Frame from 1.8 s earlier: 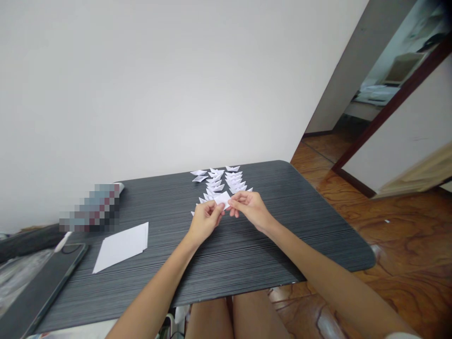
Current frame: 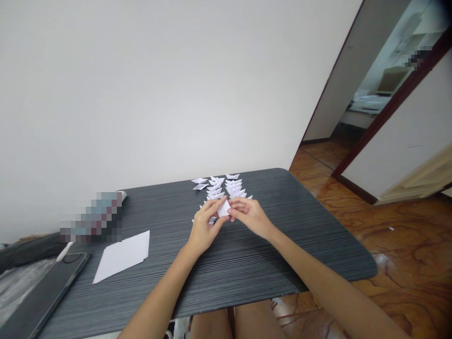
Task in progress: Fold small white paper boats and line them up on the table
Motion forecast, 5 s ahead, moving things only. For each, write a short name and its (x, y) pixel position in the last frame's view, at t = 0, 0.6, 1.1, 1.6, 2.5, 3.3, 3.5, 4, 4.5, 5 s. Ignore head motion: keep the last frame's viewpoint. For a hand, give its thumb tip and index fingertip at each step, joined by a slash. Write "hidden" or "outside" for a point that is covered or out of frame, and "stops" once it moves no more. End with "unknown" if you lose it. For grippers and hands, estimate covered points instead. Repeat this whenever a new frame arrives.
white folded paper boat: (224, 209) (225, 207) (227, 212) (226, 208) (225, 209) (228, 216) (229, 218) (227, 218) (229, 213) (227, 210)
left hand: (227, 216)/(227, 197) (223, 214)/(225, 207) (223, 214)/(226, 211) (221, 213)/(223, 209) (219, 210)/(220, 204) (222, 215)/(227, 209) (226, 216)/(229, 209) (226, 215)/(227, 204) (220, 218)/(230, 205) (226, 214)/(229, 214)
right hand: (227, 213)/(227, 205) (233, 210)/(226, 203) (232, 213)/(229, 205) (232, 212)/(231, 207) (231, 208)/(235, 206) (228, 214)/(229, 213) (227, 215)/(228, 214) (227, 214)/(230, 218) (231, 208)/(230, 207) (228, 211)/(227, 212)

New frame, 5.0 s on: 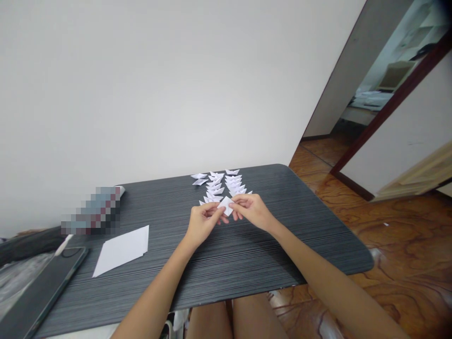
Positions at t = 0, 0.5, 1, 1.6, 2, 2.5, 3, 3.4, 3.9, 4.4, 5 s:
left hand: (226, 209)/(229, 209) (223, 207)/(222, 203) (222, 210)/(226, 207) (228, 211)/(230, 207) (227, 212)/(230, 209) (227, 212)/(230, 208) (229, 212)/(231, 209) (229, 209)/(228, 207) (230, 211)/(232, 213) (230, 211)/(235, 209) (230, 213)/(230, 205)

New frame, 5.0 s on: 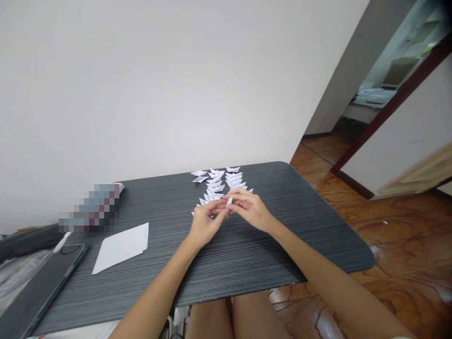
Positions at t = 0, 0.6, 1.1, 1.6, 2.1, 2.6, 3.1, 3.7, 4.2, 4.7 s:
white folded paper boat: (229, 202) (226, 207) (226, 206) (225, 204) (228, 211) (231, 209) (229, 208) (227, 210) (228, 213) (229, 213)
left hand: (231, 211)/(230, 202) (227, 209)/(227, 201) (225, 203)/(227, 201) (228, 206)/(223, 193) (231, 212)/(228, 197) (233, 212)/(231, 221) (228, 207)/(228, 219) (225, 207)/(227, 211) stops
right hand: (230, 207)/(222, 201) (229, 207)/(218, 196) (232, 205)/(226, 205) (229, 206)/(226, 201) (227, 207)/(228, 207) (227, 202)/(232, 208) (228, 205)/(231, 212) (232, 208)/(232, 215) (232, 209)/(235, 218) (231, 209)/(231, 213)

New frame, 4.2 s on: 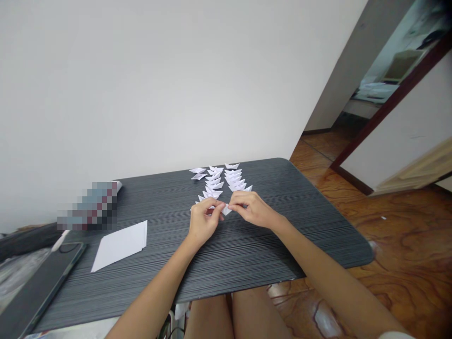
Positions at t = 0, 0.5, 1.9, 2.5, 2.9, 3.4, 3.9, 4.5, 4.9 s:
left hand: (225, 205)/(225, 211) (226, 207)/(228, 210) (224, 205)/(231, 207) (218, 201)/(224, 204) (226, 205)/(226, 203) (226, 208)/(228, 210) (223, 206)/(226, 207) (216, 203)/(219, 203) (219, 201)/(221, 201)
right hand: (230, 206)/(233, 215) (230, 206)/(230, 210) (229, 204)/(228, 208) (230, 200)/(230, 204) (231, 201)/(229, 205) (231, 206)/(229, 208) (232, 203)/(231, 206) (229, 207)/(225, 201) (231, 205)/(227, 207)

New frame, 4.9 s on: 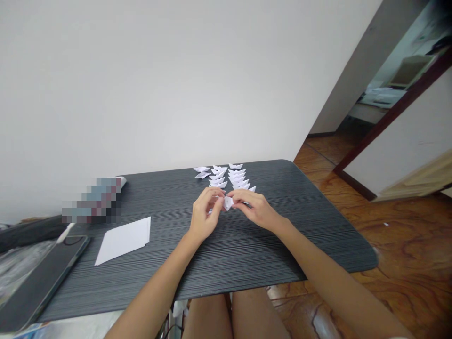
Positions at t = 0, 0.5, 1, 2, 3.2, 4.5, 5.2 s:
white folded paper boat: (228, 202) (226, 207) (226, 210) (227, 213) (232, 198) (231, 202) (227, 204)
left hand: (224, 200)/(226, 201) (229, 204)/(228, 205) (231, 206)/(227, 208) (230, 210)/(230, 211) (229, 205)/(230, 204) (229, 202)/(228, 210) (232, 207)/(227, 218)

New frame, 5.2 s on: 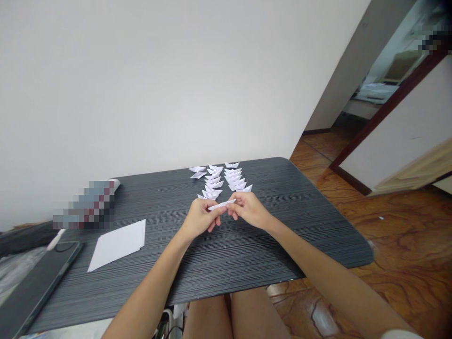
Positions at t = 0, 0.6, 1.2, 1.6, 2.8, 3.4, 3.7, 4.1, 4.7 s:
white folded paper boat: (222, 204) (224, 201) (221, 193) (224, 201) (197, 177) stops
white paper sheet: (118, 244) (118, 244) (118, 244) (118, 244) (118, 244) (124, 243) (118, 236) (216, 191) (222, 192)
left hand: (228, 207)/(223, 219) (220, 201)/(221, 214) (215, 199)/(216, 199) (216, 203)/(217, 205) (159, 189)/(163, 187) (124, 257)/(130, 241) (112, 240)/(119, 233) (198, 176)/(204, 182) (216, 189)/(215, 179)
right hand: (226, 206)/(228, 208) (230, 197)/(230, 206) (234, 194)/(229, 200) (235, 201)/(227, 205) (200, 181)/(200, 180) (220, 176)/(218, 177) (228, 181)/(225, 182) (217, 187)/(210, 184) (236, 195)/(220, 180)

